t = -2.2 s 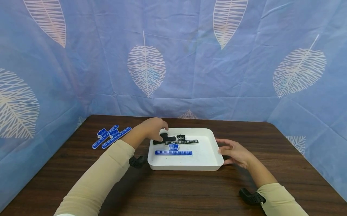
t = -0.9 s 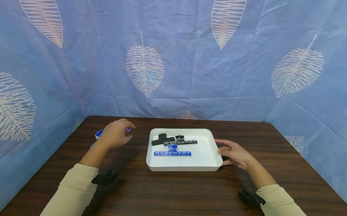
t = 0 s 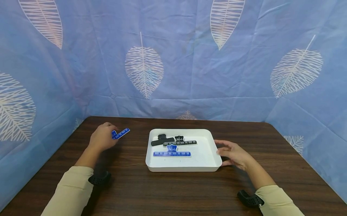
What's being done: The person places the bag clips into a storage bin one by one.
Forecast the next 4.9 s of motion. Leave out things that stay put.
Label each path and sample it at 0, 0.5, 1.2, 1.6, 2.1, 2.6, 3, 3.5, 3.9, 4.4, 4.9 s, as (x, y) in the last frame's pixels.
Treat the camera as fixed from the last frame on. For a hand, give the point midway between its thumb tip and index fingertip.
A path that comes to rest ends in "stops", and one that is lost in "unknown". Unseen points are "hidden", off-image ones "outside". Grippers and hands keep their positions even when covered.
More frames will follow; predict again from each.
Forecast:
blue piano-key bag clip: (118, 136) (118, 137) (117, 137) (120, 137) (125, 134) (132, 133) (135, 132) (139, 133) (142, 134) (147, 134) (152, 135)
left hand: (121, 135) (121, 136) (122, 138) (123, 138) (130, 135) (137, 134) (140, 134) (144, 134) (147, 135) (152, 135) (158, 137)

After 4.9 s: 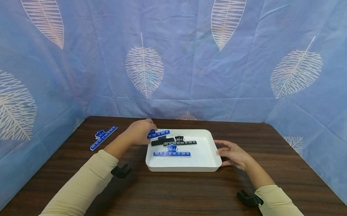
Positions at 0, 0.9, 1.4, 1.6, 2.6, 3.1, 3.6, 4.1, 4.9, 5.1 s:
blue piano-key bag clip: (152, 135) (162, 139) (167, 142) (170, 142) (182, 152) (182, 157) stops
left hand: (158, 137) (167, 140) (173, 143) (175, 144) (186, 153) (187, 154) (187, 149) (181, 146) (170, 141) (165, 141)

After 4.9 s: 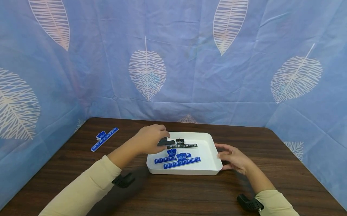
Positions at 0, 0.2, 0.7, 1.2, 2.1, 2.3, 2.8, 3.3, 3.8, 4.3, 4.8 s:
left hand: (172, 143) (166, 143) (154, 143) (143, 140) (123, 137) (122, 136) (116, 136) (112, 135) (109, 136) (110, 138) (111, 139)

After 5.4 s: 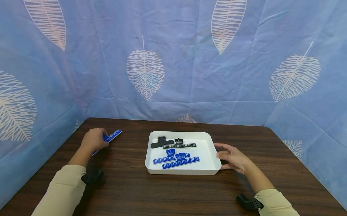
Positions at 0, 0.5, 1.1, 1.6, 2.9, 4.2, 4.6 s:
blue piano-key bag clip: (107, 140) (112, 140) (119, 138) (125, 138) (151, 138) (170, 141) (175, 144)
left hand: (112, 140) (117, 139) (124, 139) (130, 137) (156, 139) (175, 142) (179, 146)

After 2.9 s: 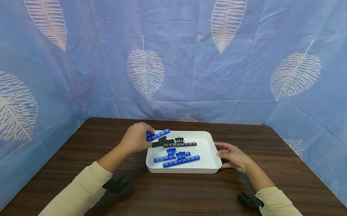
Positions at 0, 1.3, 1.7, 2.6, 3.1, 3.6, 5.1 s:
blue piano-key bag clip: (152, 137) (171, 140) (176, 143) (181, 148) (186, 149) stops
left hand: (156, 139) (175, 141) (180, 145) (185, 150) (191, 150) (194, 151) (148, 143)

